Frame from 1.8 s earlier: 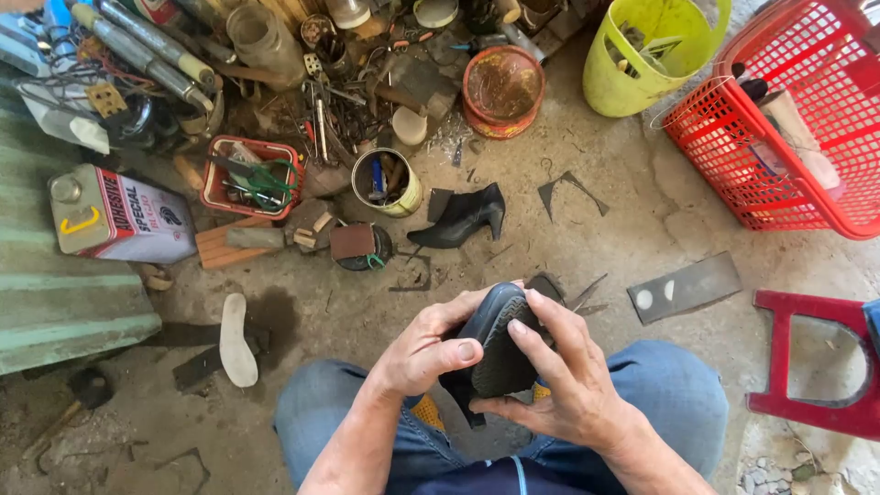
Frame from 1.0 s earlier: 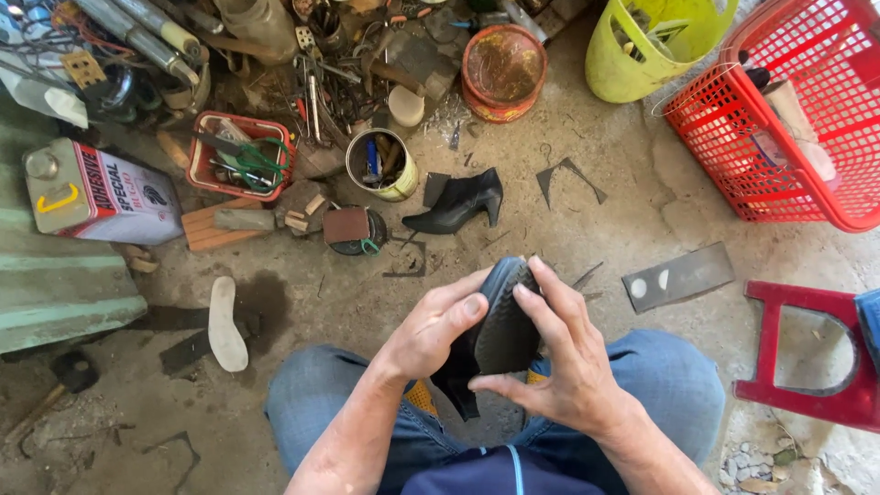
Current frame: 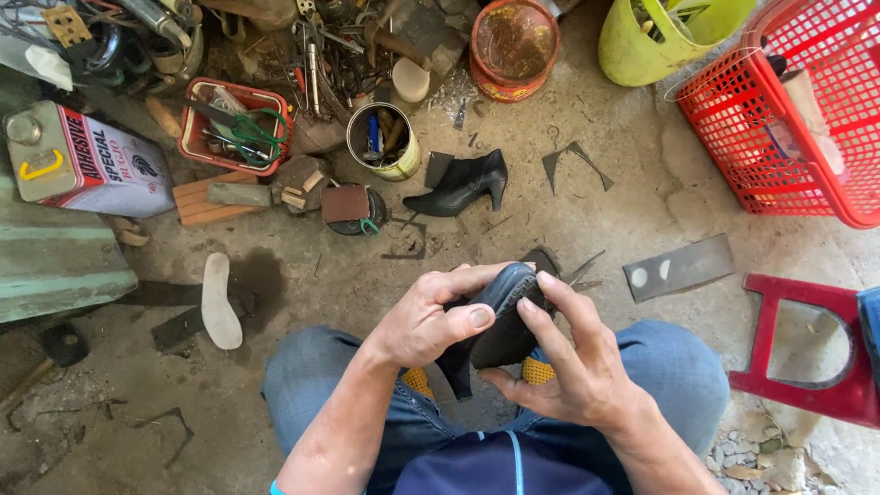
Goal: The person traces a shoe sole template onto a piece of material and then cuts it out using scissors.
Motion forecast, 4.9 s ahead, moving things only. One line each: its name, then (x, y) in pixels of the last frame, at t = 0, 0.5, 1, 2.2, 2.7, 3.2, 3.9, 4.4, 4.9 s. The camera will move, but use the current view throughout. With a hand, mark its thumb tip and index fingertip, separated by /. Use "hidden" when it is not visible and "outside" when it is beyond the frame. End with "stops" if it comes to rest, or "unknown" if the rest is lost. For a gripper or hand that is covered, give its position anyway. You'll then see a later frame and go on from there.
black high-heeled ankle boot: (481, 323) (482, 323) (481, 312) (467, 364) (464, 361) (492, 307) (501, 300) (522, 303) (513, 302)
black treaded half-sole template: (509, 325) (512, 330) (512, 321) (514, 313) (514, 314) (518, 312) (469, 299) (479, 280) (471, 284)
left hand: (491, 315)/(521, 275) (486, 338)/(526, 285) (490, 327)/(522, 277) (492, 272)/(524, 272) (495, 281)/(523, 284) (494, 326)/(520, 287) (458, 298)/(479, 267) (455, 261)/(479, 246) (447, 274)/(462, 249)
right hand: (486, 364)/(528, 307) (483, 362)/(525, 329) (480, 355)/(519, 316) (502, 363)/(520, 266) (500, 366)/(521, 267) (489, 357)/(513, 325) (475, 347)/(539, 296) (496, 338)/(522, 270) (492, 339)/(523, 275)

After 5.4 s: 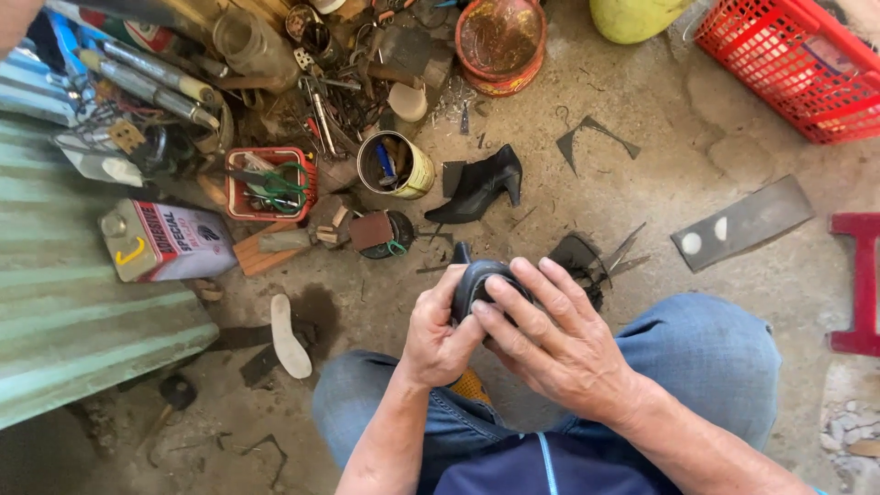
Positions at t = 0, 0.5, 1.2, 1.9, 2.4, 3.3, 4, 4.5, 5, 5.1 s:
black high-heeled ankle boot: (470, 282) (479, 299) (477, 371) (487, 381) (482, 324) (477, 303) (476, 302) (475, 294) (506, 301) (513, 303)
black treaded half-sole template: (492, 292) (503, 305) (506, 314) (514, 312) (504, 306) (501, 310) (498, 311) (491, 296) (451, 283) (454, 279)
left hand: (487, 305)/(492, 275) (503, 314)/(496, 275) (483, 280)/(500, 298) (495, 279)/(515, 285) (481, 303)/(503, 263) (477, 334)/(493, 284) (473, 337)/(498, 285) (495, 312)/(501, 282) (424, 275)/(442, 253) (425, 267)/(446, 249)
right hand: (491, 339)/(480, 309) (496, 341)/(503, 312) (502, 368)/(490, 276) (512, 355)/(496, 272) (507, 342)/(499, 292) (498, 344)/(490, 334) (495, 347)/(490, 335) (501, 336)/(487, 310) (485, 352)/(503, 270) (488, 338)/(503, 268)

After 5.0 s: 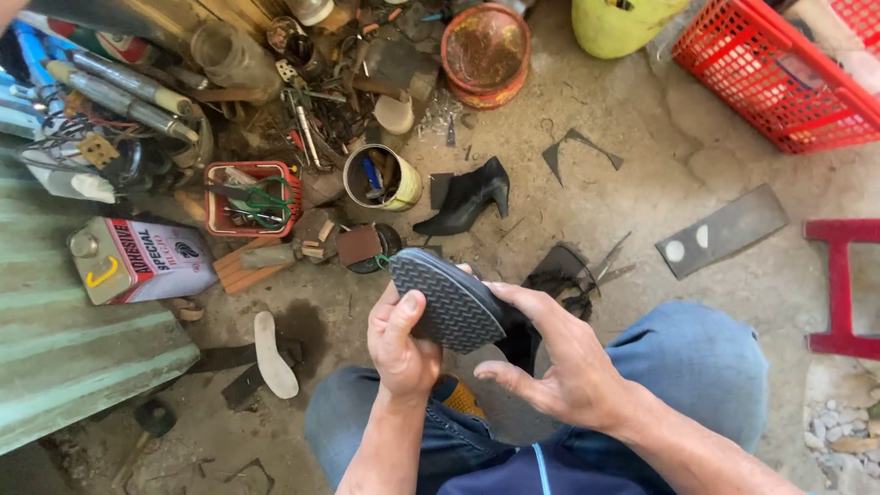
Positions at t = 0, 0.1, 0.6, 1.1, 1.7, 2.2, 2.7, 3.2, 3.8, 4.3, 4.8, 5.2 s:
black high-heeled ankle boot: (502, 319) (509, 320) (501, 341) (497, 342) (596, 278) (522, 239) (486, 249) (454, 259) stops
black treaded half-sole template: (447, 302) (450, 299) (468, 285) (482, 281) (693, 199) (795, 183) (596, 207) (602, 252) (368, 303) (362, 300) (362, 309) (377, 312)
small dark rubber sheet: (557, 271) (557, 271) (557, 271) (557, 271) (557, 271) (557, 271) (557, 271) (557, 271) (557, 271) (558, 294) (514, 159) (400, 34)
left hand: (419, 295)/(436, 272) (419, 287)/(440, 267) (445, 264)/(449, 273) (463, 258)/(466, 270) (568, 376)/(561, 356) (506, 273)/(487, 295) (510, 276)/(526, 250) (586, 289)/(577, 281) (348, 322)/(340, 323) (349, 316)/(340, 314) (346, 321)/(341, 331) (361, 330)/(352, 334)
right hand: (483, 373)/(499, 288) (486, 359)/(498, 286) (504, 310)/(501, 273) (522, 303)/(517, 276) (673, 273)/(676, 226) (747, 269)/(773, 253) (683, 280)/(710, 275) (712, 329)/(704, 292) (573, 283)/(547, 265) (577, 279)/(573, 274) (541, 148)/(535, 158) (510, 142)/(514, 140)

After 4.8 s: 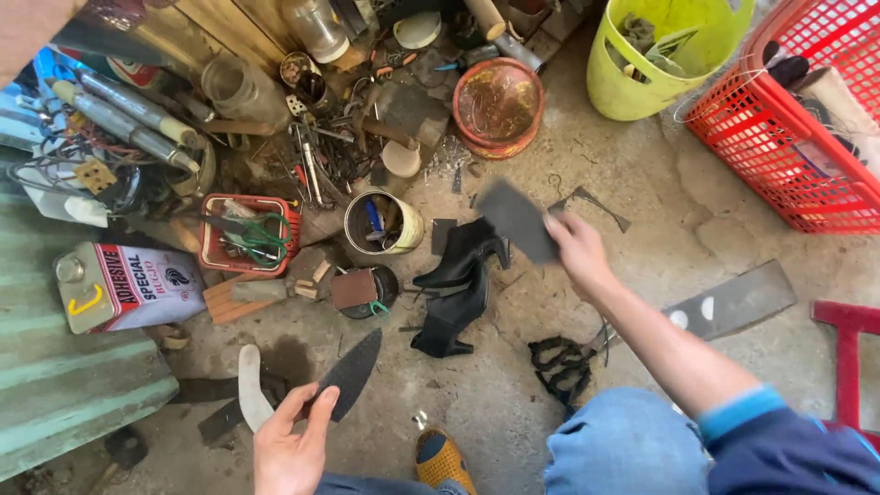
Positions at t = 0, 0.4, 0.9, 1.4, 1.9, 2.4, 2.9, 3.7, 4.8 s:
black treaded half-sole template: (349, 375) (364, 382) (371, 378) (378, 374) (428, 360) (641, 384) (621, 406) (590, 377) (575, 362)
small dark rubber sheet: (518, 221) (413, 98) stops
long grey rubber sheet: (726, 305) (726, 305) (726, 305) (724, 303) (665, 259) (711, 320) (641, 332) (613, 311) (584, 306)
left hand: (331, 391)/(325, 397) (346, 402)/(336, 403) unknown
right hand: (546, 218)/(539, 224) (515, 208)/(519, 202) (717, 328)/(713, 335) (682, 300)/(767, 292) (690, 245)/(682, 246) (737, 336)/(706, 309) (673, 339)/(644, 294) (646, 327)/(608, 290) (606, 336)/(579, 290)

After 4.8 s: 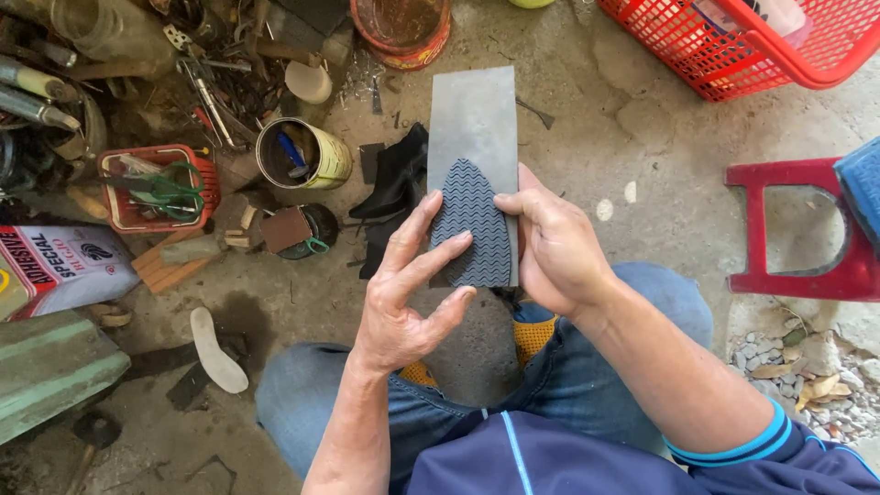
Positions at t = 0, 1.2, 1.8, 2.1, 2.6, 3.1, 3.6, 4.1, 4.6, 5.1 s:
black treaded half-sole template: (470, 227) (478, 210) (470, 205) (467, 210) (464, 222) (478, 194) (435, 201) (445, 184) (441, 184) (455, 187)
long grey rubber sheet: (473, 172) (482, 167) (486, 135) (488, 104) (490, 99) (534, 60) (452, 98) (451, 99) (450, 102) (462, 111)
left hand: (470, 285)/(466, 237) (469, 268)/(428, 206) (477, 277)/(419, 209) (449, 266)/(434, 213) (447, 266)/(452, 265) (273, 228)/(297, 255) outside outside outside outside
right hand: (498, 198)/(473, 161) (490, 194)/(488, 162) (482, 195)/(487, 140) (481, 206)/(491, 138) (476, 219)/(477, 158) (497, 189)/(500, 136) (445, 194)/(444, 137) (454, 172)/(445, 119) (457, 172)/(446, 127) (469, 178)/(457, 131)

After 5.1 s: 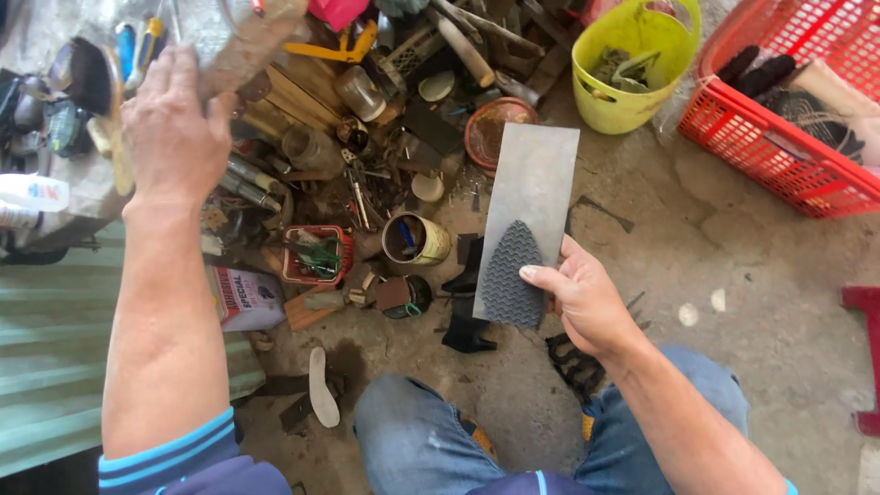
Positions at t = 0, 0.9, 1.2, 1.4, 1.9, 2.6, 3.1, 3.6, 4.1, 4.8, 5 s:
black treaded half-sole template: (513, 276) (517, 287) (518, 287) (516, 286) (508, 307) (500, 329) stops
long grey rubber sheet: (527, 223) (535, 228) (535, 228) (533, 224) (513, 240) (485, 251) (485, 253) (483, 253) (494, 251) stops
blue-tipped ballpoint pen: (176, 25) (176, 25) (183, 68) (237, 132) (411, 341) (449, 393) (495, 392) (484, 375) (484, 371) (453, 355) (462, 358)
left hand: (231, 94)/(184, 39) (212, 97)/(186, 53) (191, 109)/(197, 100) (141, 149)/(159, 144) (386, 360)/(386, 340) (457, 381)/(464, 368) (501, 381)/(504, 370) (488, 366)/(490, 352) (492, 362)/(498, 348) (462, 347)/(466, 331) (472, 351)/(478, 336)
right hand: (522, 272)/(518, 237) (524, 281)/(520, 236) (521, 283)/(529, 234) (522, 281)/(520, 236) (515, 300)/(504, 258) (506, 337)/(507, 305) (505, 340)/(513, 310) (511, 340)/(515, 308) (508, 329)/(496, 290) (506, 328)/(492, 283) (506, 330)/(495, 282)

